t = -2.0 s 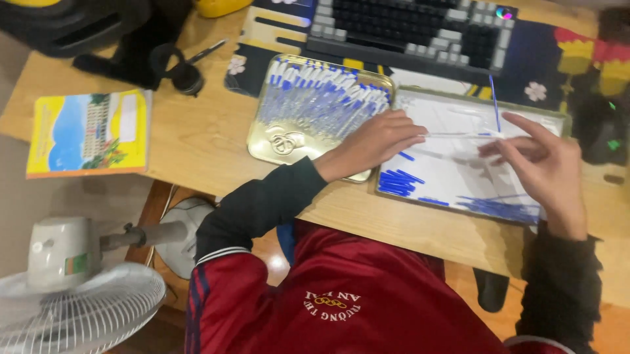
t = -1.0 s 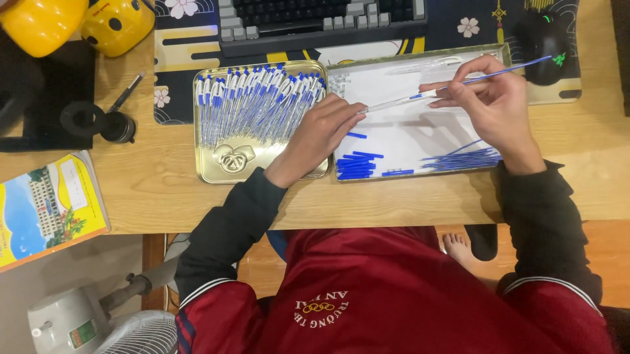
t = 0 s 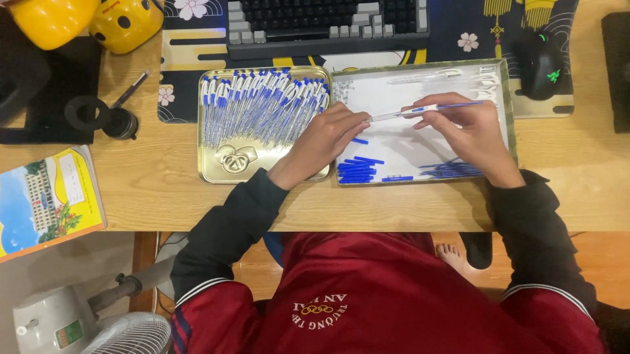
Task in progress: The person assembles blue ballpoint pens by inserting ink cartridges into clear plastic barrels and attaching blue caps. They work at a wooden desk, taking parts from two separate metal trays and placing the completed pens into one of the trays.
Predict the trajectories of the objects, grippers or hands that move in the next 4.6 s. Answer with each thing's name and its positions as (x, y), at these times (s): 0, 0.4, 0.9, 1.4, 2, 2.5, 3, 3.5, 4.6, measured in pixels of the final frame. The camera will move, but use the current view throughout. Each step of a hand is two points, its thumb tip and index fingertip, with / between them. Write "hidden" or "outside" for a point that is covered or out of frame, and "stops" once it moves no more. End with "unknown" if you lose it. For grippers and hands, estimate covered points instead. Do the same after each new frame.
clear pen barrel with white clip: (396, 115) (398, 109) (395, 111) (395, 110) (394, 109) (393, 102) stops
blue ink cartridge: (441, 107) (400, 109) (395, 112) (391, 111) (392, 109) (390, 103) stops
blue pen cap: hidden hidden (382, 158) (396, 121) (439, 96) (452, 93) (448, 93) (443, 94) (441, 94)
left hand: (364, 128)/(373, 118) (362, 125)/(373, 115) (363, 126)/(374, 115) (360, 126)/(370, 115) (358, 123)/(367, 111) (356, 122)/(367, 109) stops
right hand: (424, 113)/(419, 106) (392, 144)/(385, 131) (379, 166)/(372, 160) (411, 129)/(406, 122) (460, 90)/(448, 85) (464, 91)/(456, 85) (461, 92)/(454, 85) (462, 93)/(454, 91) (455, 96)/(445, 95)

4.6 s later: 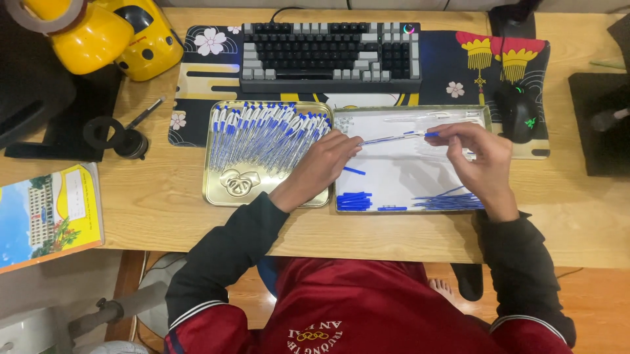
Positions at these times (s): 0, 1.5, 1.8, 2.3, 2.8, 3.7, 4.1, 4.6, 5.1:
clear pen barrel with white clip: (390, 139) (389, 140) (390, 139) (396, 149) (394, 150) (392, 147) (395, 148) (397, 156) (399, 161)
blue ink cartridge: (387, 139) (387, 141) (387, 140) (393, 149) (391, 150) (389, 147) (392, 148) (394, 155) (396, 161)
blue pen cap: (434, 135) (435, 132) (433, 133) (440, 147) (439, 150) (438, 141) (441, 147) (438, 163) (438, 168)
left hand: (357, 155)/(364, 143) (358, 155)/(365, 142) (358, 156)/(365, 142) (359, 156)/(369, 151) (357, 154)/(363, 158) (356, 149)/(356, 168) (363, 153)/(369, 151) (365, 158)/(372, 153) (364, 160)/(378, 155)
right hand: (446, 137)/(438, 135) (449, 130)/(438, 129) (444, 132)/(432, 131) (446, 147)/(428, 145) (445, 148)/(436, 150) (445, 136)/(432, 139) (435, 151)/(424, 141) (442, 168)/(409, 153) (420, 179)/(408, 160)

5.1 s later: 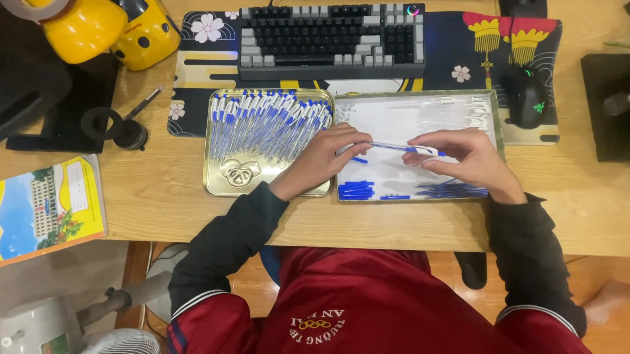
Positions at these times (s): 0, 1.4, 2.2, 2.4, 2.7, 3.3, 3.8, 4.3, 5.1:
left hand: (364, 147)/(378, 142) (362, 146)/(374, 138) (287, 135)/(281, 140) (298, 141)/(280, 147) (303, 127)/(281, 140) (304, 124)/(282, 140) (303, 125)/(282, 141) (304, 125)/(286, 140) (355, 134)/(349, 121)
right hand: (422, 165)/(410, 146) (410, 164)/(402, 136) (418, 144)/(411, 134) (419, 141)/(415, 129) (444, 126)/(442, 112) (448, 122)/(444, 106) (448, 120)/(445, 109) (447, 117)/(446, 114) (423, 129)/(419, 116)

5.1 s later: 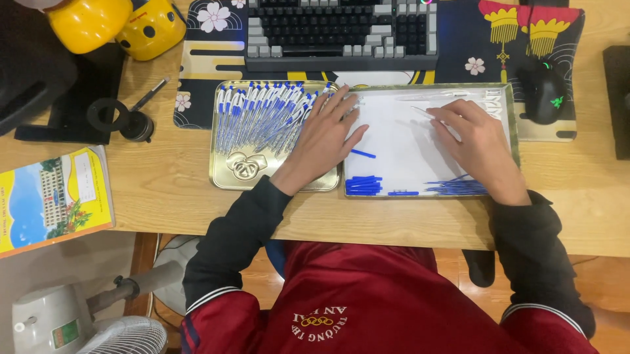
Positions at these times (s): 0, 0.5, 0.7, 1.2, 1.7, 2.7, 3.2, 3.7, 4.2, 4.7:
clear pen barrel with white clip: (429, 115) (428, 118) (424, 121) (421, 127) (407, 141) (407, 144) (430, 149) (431, 153) (432, 151) (435, 146)
left hand: (365, 128)/(359, 114) (365, 135)/(361, 128) (364, 133)/(364, 127) (357, 126)/(362, 123) (366, 128)/(363, 123) (362, 131)/(360, 134) (403, 161)/(408, 158) (398, 154)/(406, 148) (398, 154)/(399, 150) (397, 148)/(403, 148)
right hand: (436, 124)/(432, 110) (430, 124)/(426, 118) (426, 128)/(423, 122) (421, 134)/(419, 128) (410, 144)/(406, 139) (408, 150)/(405, 143) (409, 152)/(399, 142) (405, 157)/(396, 152) (408, 154)/(400, 146) (410, 148)/(407, 141)

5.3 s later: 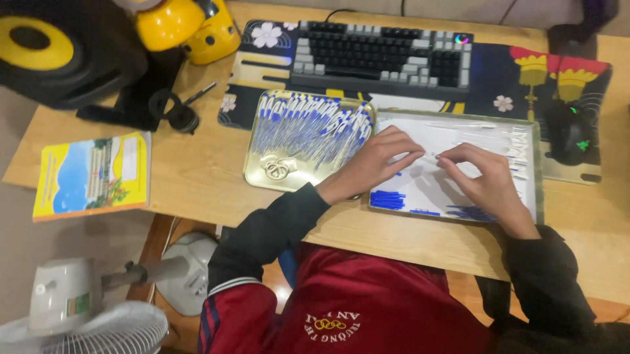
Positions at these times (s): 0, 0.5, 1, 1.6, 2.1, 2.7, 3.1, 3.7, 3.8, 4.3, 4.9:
clear pen barrel with white clip: (461, 166) (455, 167) (457, 172) (456, 177) (445, 167) (449, 167) (449, 169) hidden hidden hidden hidden
clear pen barrel with white clip: hidden hidden hidden hidden hidden hidden hidden (446, 156) (445, 162) (446, 169) (442, 169)
left hand: (419, 156)/(426, 153) (397, 143)/(401, 140) (407, 150)/(414, 137) (418, 170)/(420, 167) (415, 168)/(419, 162) (416, 168)/(417, 165) (415, 167)/(419, 163) (415, 163)/(420, 160) (416, 164)/(421, 161) (421, 168)/(427, 165) (425, 180)/(438, 155)
right hand: (439, 162)/(437, 159) (436, 165)/(433, 160) (436, 170)/(431, 166) (434, 170)/(430, 166) (459, 156)/(459, 146) (461, 155)/(458, 149) (461, 158)/(463, 150) (455, 156)/(450, 152) (448, 162)/(443, 159) (438, 167)/(434, 163) (436, 173)/(431, 172)

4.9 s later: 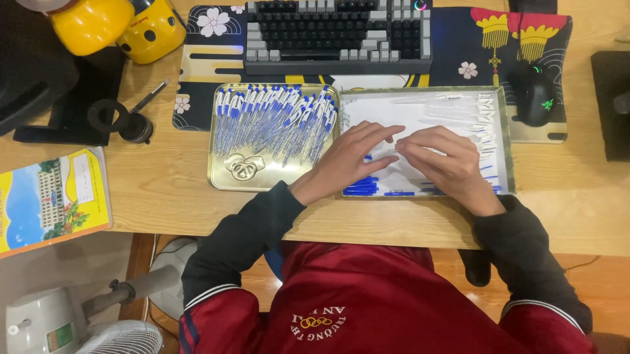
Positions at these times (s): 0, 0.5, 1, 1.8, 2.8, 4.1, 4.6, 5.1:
clear pen barrel with white clip: (408, 148) (411, 148) (379, 116) (386, 124) (402, 129) (398, 119) (397, 118) (399, 128)
blue ink cartridge: hidden hidden hidden hidden (436, 126) (461, 120) (470, 114) (452, 124)
left hand: (394, 161)/(404, 133) (396, 152)/(404, 142) (371, 121)/(376, 113) (376, 127)/(383, 119) (384, 140)/(390, 134) (375, 128)/(382, 123) (376, 125)/(382, 121) (377, 132)/(384, 126)
right hand: (404, 152)/(398, 152) (419, 145)/(415, 145) (436, 119)/(438, 118) (429, 133)/(429, 126) (435, 139)/(434, 116) (475, 130)/(475, 128) (486, 113)/(487, 114) (471, 122)/(470, 121)

